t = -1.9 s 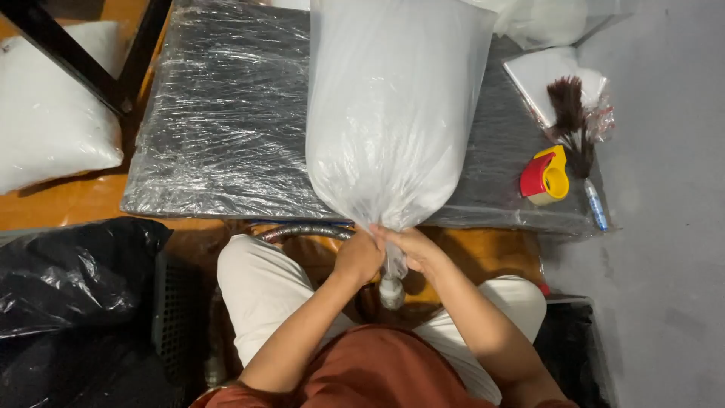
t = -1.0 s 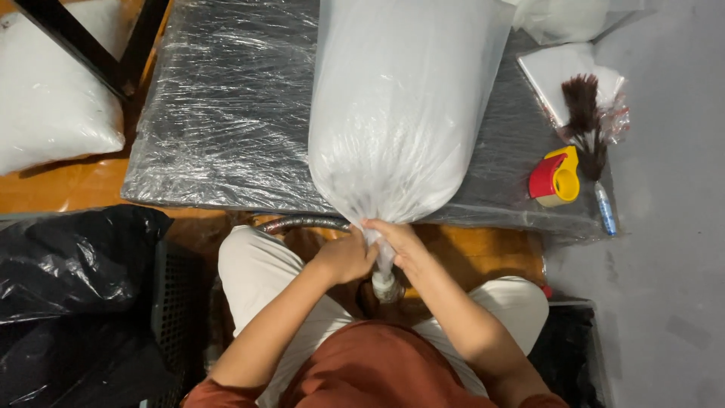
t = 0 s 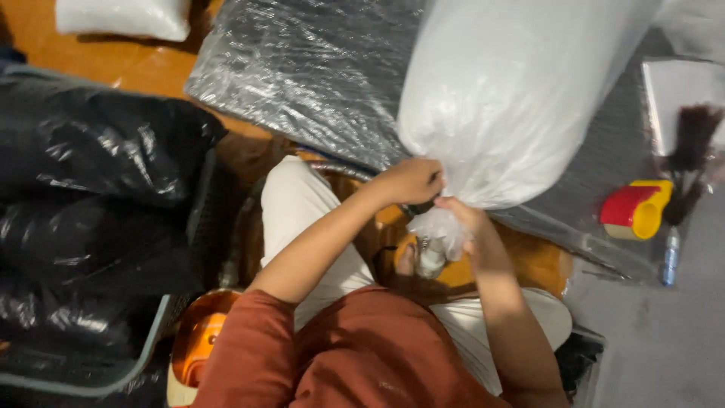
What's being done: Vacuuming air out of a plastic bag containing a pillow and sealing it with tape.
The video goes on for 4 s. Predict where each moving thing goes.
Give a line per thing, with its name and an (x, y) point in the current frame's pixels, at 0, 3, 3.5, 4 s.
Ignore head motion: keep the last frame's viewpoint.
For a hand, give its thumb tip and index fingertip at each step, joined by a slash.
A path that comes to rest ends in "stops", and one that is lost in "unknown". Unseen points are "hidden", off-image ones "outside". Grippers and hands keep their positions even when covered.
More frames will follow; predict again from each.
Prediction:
white pillow in clear plastic bag: (515, 74) (580, 40) (552, 39) (561, 44)
vacuum hose with grey nozzle: (432, 247) (498, 226) (478, 229) (480, 231)
right hand: (468, 241)/(435, 207) (506, 189)/(480, 175) (481, 178)/(463, 176) (482, 175)/(461, 177)

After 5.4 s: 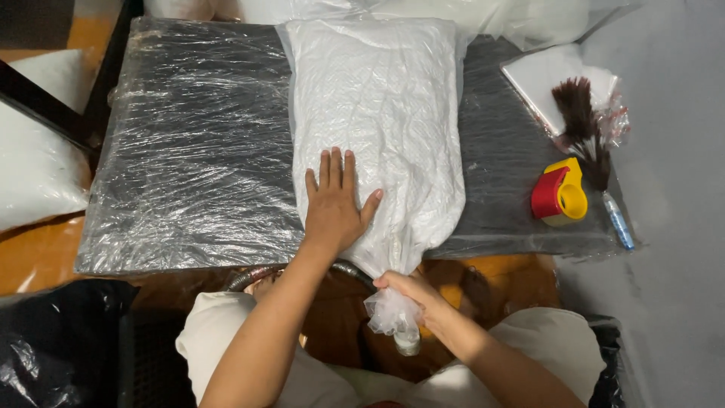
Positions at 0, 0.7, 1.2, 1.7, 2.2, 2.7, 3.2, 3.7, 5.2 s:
right hand: (376, 280)/(383, 271) (372, 281)/(381, 271) (382, 282)/(378, 275) (382, 282)/(376, 276) (381, 283)/(375, 278) (381, 283)/(376, 281) (380, 282)/(376, 279) (379, 283)/(375, 284) (379, 283)/(373, 275)

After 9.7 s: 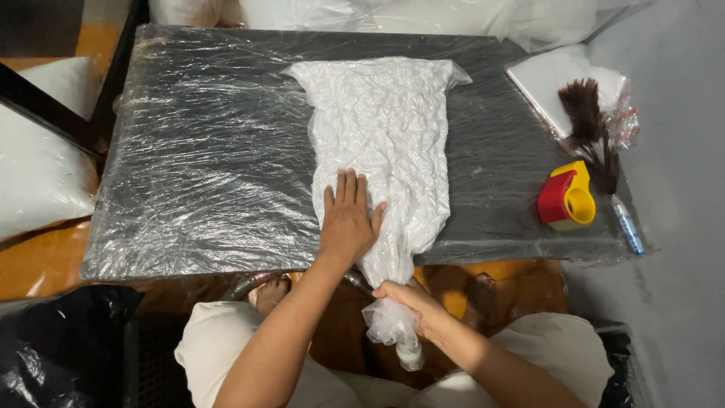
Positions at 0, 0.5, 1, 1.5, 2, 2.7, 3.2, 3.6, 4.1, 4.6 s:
vacuum hose with grey nozzle: (408, 340) (408, 341) (406, 339) (408, 336) (410, 334) (410, 328) (409, 323) (409, 328) stops
left hand: (383, 204)/(358, 177) (383, 204)/(359, 177) (382, 204)/(358, 177) (382, 203)/(358, 177) (334, 168)/(319, 168) (316, 149)/(313, 159) (301, 147)/(306, 153) (297, 141)/(295, 146) (412, 190)/(394, 159) (439, 207)/(422, 166)

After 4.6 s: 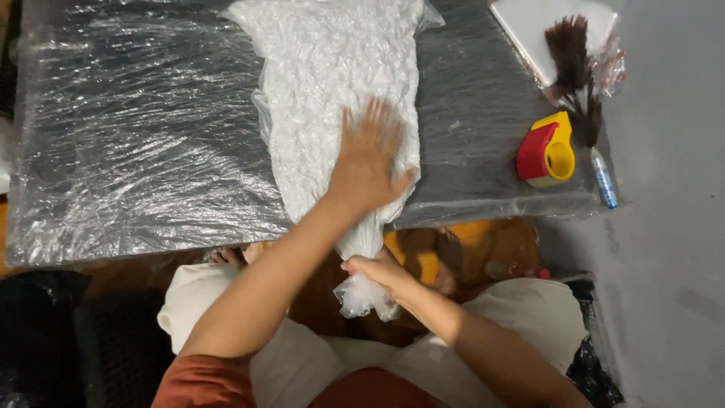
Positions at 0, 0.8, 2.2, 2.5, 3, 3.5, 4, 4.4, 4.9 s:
vacuum hose with grey nozzle: (382, 299) (376, 293) (369, 302) (370, 297) (372, 289) stops
left hand: (412, 172)/(396, 124) (445, 206)/(419, 153) (305, 154)/(271, 150) (303, 147)/(273, 152) (310, 151)/(276, 154) stops
right hand: (343, 267)/(349, 259) (346, 264)/(346, 255) (337, 256)/(344, 250) (337, 253)/(346, 248) (334, 249)/(344, 242) stops

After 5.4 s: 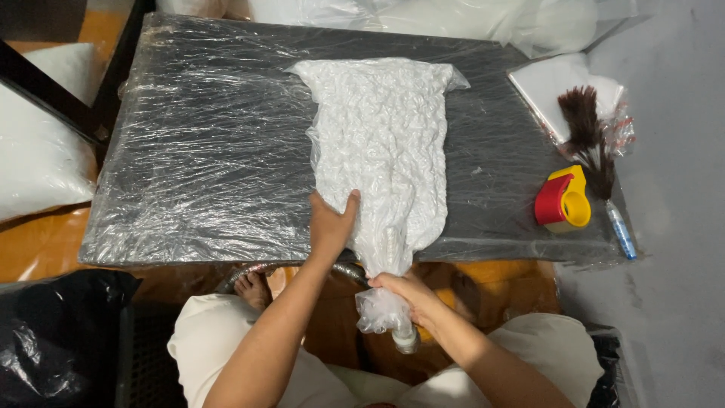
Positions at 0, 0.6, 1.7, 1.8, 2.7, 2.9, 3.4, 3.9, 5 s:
white pillow in clear plastic bag: (379, 154) (380, 161) (381, 166) (384, 169) (385, 165) (385, 165) (384, 163) (383, 161) (399, 136)
vacuum hose with grey nozzle: (403, 323) (398, 333) (388, 341) (389, 344) (388, 342) (389, 345) (389, 348) (386, 351) (343, 350)
left hand: (358, 193)/(328, 196) (326, 199)/(315, 206) (393, 303)/(386, 298) (395, 303)/(389, 300) (408, 324)/(395, 315) (408, 329)/(400, 329) (407, 333)/(398, 339) (405, 341)/(393, 344) (359, 360)/(360, 349)
right hand: (373, 284)/(379, 279) (375, 286)/(377, 277) (360, 274)/(359, 284) (361, 274)/(360, 284) (395, 248)/(375, 241) (395, 245)/(375, 239) (394, 242)/(371, 236) (390, 240)/(372, 236) (420, 210)/(414, 207)

